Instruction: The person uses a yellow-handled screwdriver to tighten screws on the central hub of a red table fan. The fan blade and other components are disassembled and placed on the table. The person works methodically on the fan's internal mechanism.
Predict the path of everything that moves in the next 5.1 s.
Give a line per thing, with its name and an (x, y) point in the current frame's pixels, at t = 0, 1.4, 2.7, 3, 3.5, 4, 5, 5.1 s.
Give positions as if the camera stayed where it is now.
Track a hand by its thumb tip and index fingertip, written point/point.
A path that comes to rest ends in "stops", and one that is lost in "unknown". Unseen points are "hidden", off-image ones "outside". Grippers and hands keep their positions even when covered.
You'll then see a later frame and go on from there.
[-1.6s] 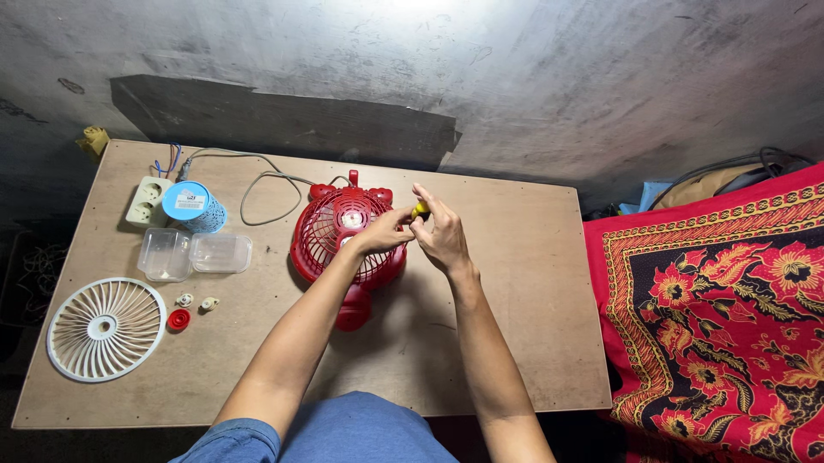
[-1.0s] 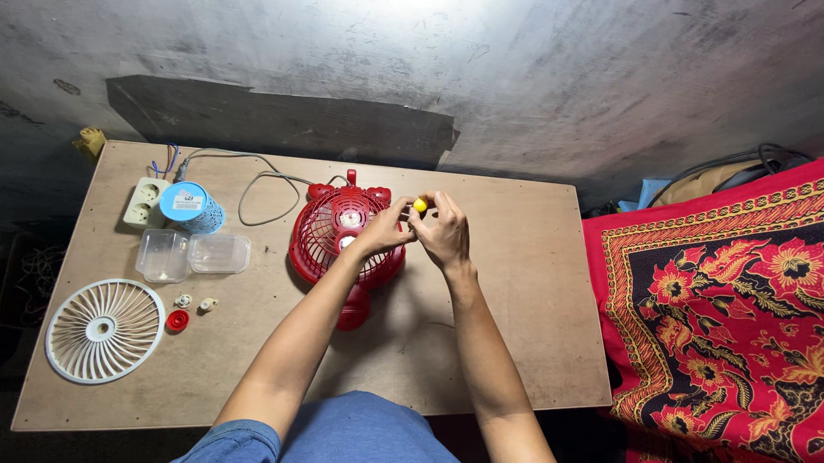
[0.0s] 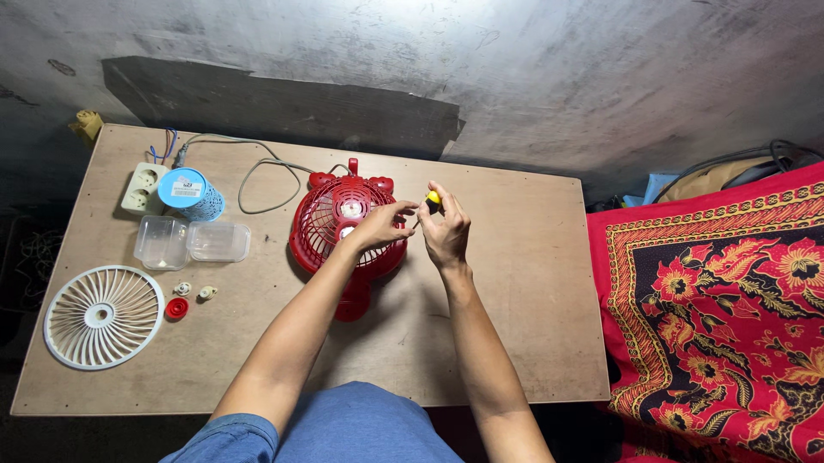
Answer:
yellow-handled screwdriver: (431, 205) (410, 182) (416, 202) (410, 195) (403, 198) (391, 201) (385, 207) (388, 209)
red table fan: (348, 234) (348, 240) (352, 291) stops
left hand: (414, 233)/(417, 205) (374, 189)/(354, 167) (366, 239)/(341, 214) (392, 219)/(390, 196) (393, 216)/(392, 214) (393, 221)/(390, 216) (393, 220)/(393, 194) (390, 220)/(397, 203)
right hand: (423, 204)/(432, 182) (408, 191)/(412, 179) (404, 204)/(413, 196) (396, 197)/(403, 187) (390, 199)/(396, 186) (382, 195)/(400, 197) (389, 196)/(391, 189) (390, 196)/(390, 191)

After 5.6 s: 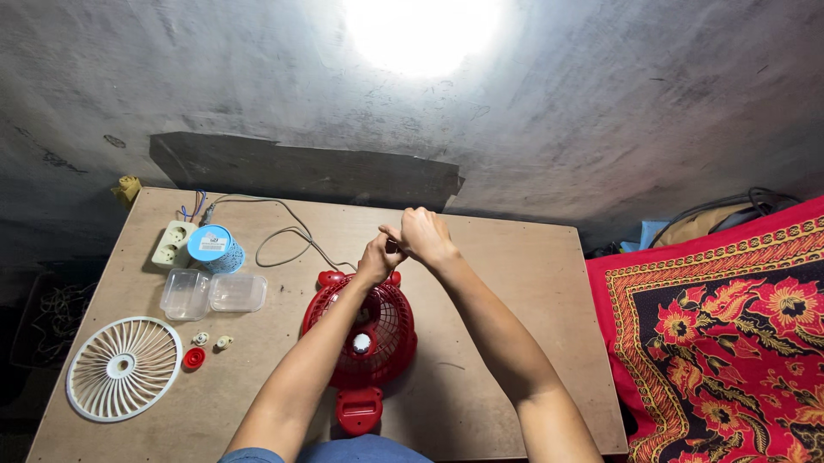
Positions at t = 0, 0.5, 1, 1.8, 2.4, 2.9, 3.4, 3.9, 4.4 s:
right hand: (385, 231)/(415, 233) (394, 240)/(393, 240) (393, 234)/(406, 235) (391, 231)/(410, 229) (391, 236)/(399, 217) (398, 238)/(398, 221) (392, 238)/(407, 220) (399, 240)/(396, 222) (389, 230)/(409, 225)

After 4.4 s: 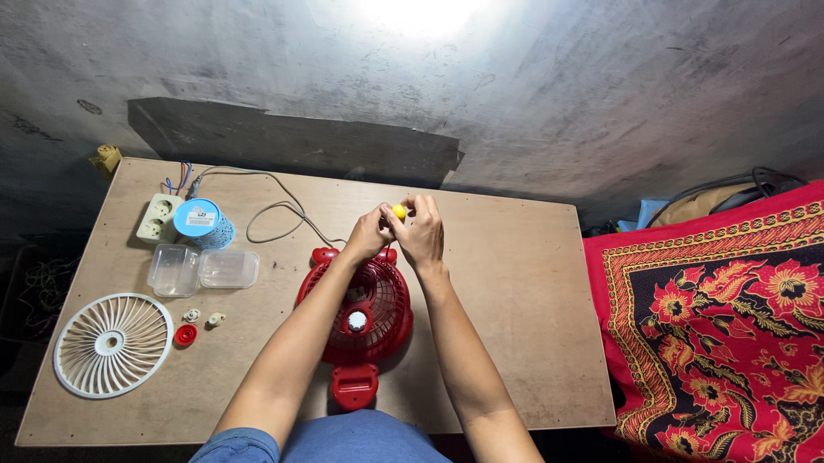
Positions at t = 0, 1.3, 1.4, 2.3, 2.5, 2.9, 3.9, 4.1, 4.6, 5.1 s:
right hand: (385, 210)/(405, 204) (391, 220)/(387, 202) (390, 219)/(386, 199) (392, 219)/(387, 200) (386, 216)/(392, 193) (391, 211)/(394, 202) (396, 221)/(391, 198) (391, 217)/(395, 192) (392, 217)/(394, 200) (385, 209)/(408, 201)

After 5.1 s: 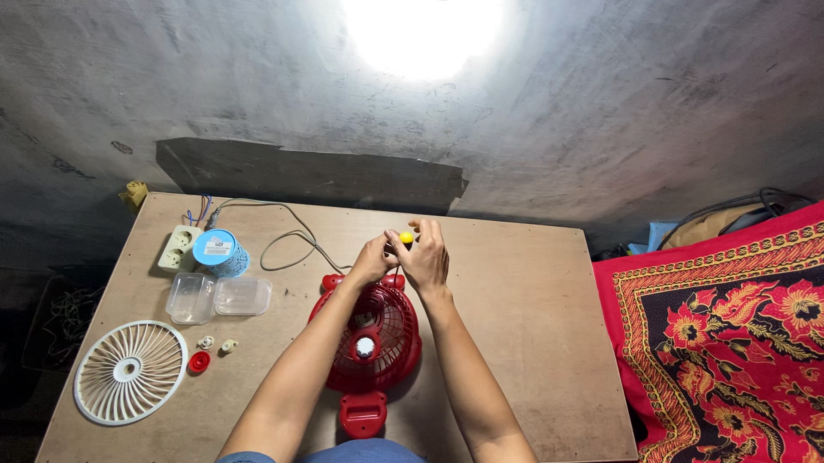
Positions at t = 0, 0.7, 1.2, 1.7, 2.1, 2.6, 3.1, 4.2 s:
right hand: (390, 235)/(412, 227) (394, 241)/(398, 218) (399, 236)/(398, 219) (388, 232)/(405, 222) (396, 244)/(394, 229) (386, 233)/(406, 232) (397, 243)/(393, 225) (388, 236)/(409, 228)

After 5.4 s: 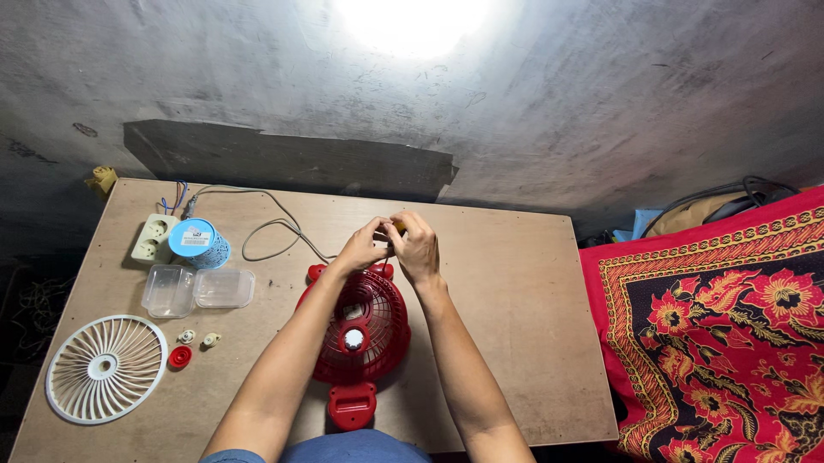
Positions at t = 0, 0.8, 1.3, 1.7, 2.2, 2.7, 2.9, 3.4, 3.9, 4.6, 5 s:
left hand: (391, 250)/(390, 225) (392, 249)/(388, 231) (390, 249)/(392, 236) (397, 248)/(392, 226) (388, 249)/(392, 238) (392, 249)/(394, 221) (389, 249)/(392, 242) (389, 252)/(397, 226) (388, 251)/(391, 238) (392, 256)/(391, 246) (395, 255)/(395, 229)
right hand: (386, 222)/(392, 215) (382, 225)/(397, 221) (384, 230)/(385, 209) (388, 222)/(398, 217) (385, 229)/(397, 204) (389, 234)/(387, 217) (384, 239)/(384, 219) (389, 232)/(393, 216) (385, 228)/(405, 223) (392, 233)/(396, 214) (394, 230)/(398, 221)

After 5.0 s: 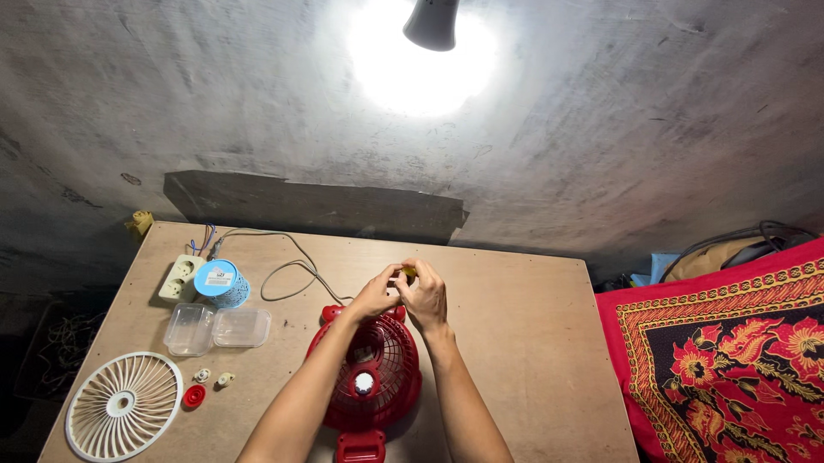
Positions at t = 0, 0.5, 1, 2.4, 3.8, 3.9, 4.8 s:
left hand: (405, 295)/(405, 269) (397, 295)/(400, 281) (397, 294)/(404, 289) (404, 292)/(403, 276) (401, 291)/(402, 282) (398, 290)/(399, 278) (405, 292)/(402, 275)

